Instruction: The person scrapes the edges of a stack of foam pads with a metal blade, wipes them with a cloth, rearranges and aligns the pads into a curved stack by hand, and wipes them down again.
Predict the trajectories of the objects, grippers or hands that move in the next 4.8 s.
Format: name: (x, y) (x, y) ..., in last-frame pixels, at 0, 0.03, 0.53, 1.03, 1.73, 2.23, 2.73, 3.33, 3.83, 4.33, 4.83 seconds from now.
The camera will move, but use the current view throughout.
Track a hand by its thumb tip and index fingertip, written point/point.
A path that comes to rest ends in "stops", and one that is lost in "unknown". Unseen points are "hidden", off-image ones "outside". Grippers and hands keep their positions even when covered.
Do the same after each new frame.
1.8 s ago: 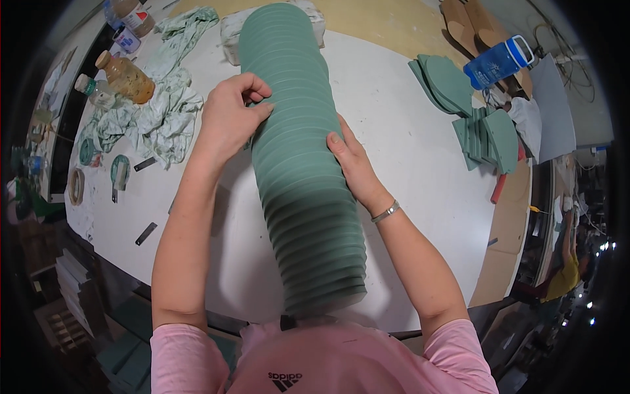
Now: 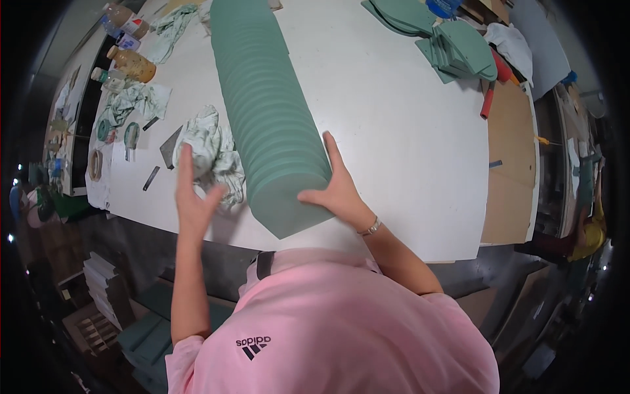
stack of green foam pads: (268, 116) (269, 117) (263, 105) (266, 94) stops
large green-stained white cloth: (211, 156) (211, 156) (211, 156) (210, 153) (207, 180) stops
left hand: (217, 192)/(196, 152) (232, 199)/(200, 154) (278, 190)/(243, 149) (226, 182)/(208, 161) (233, 177)/(227, 149) unknown
right hand: (295, 199)/(328, 135) (299, 202)/(331, 139) (297, 192)/(322, 136) (321, 165)/(348, 120) outside outside (231, 379)/(202, 352) (204, 312)/(167, 241) (221, 258)/(201, 182) (235, 240)/(222, 165) (293, 240)/(292, 179)

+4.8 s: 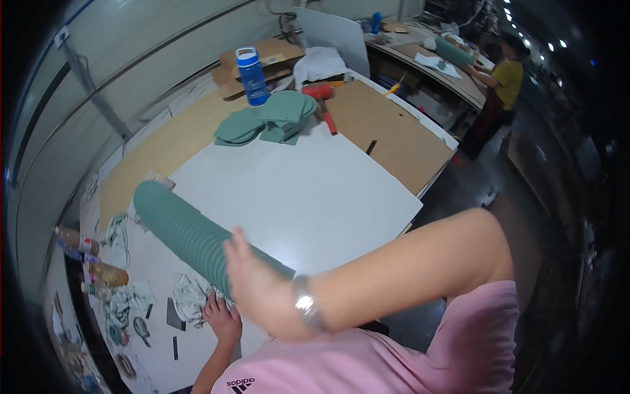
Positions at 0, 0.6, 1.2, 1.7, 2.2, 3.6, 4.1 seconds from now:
large green-stained white cloth: (195, 297) (194, 295) (179, 294) (162, 319) (133, 328) (167, 324) (170, 352)
left hand: (232, 308)/(218, 295) (202, 311)/(199, 310) (162, 316)/(167, 321) (156, 308)/(158, 305) (187, 359)/(186, 355) (222, 357)/(226, 356) (233, 378)/(237, 379)
right hand: (269, 301)/(241, 272) (325, 287)/(314, 265) (308, 282)/(283, 266) (191, 287)/(187, 281) (172, 190)/(165, 193) (163, 150)/(162, 153) (152, 86)/(150, 89)

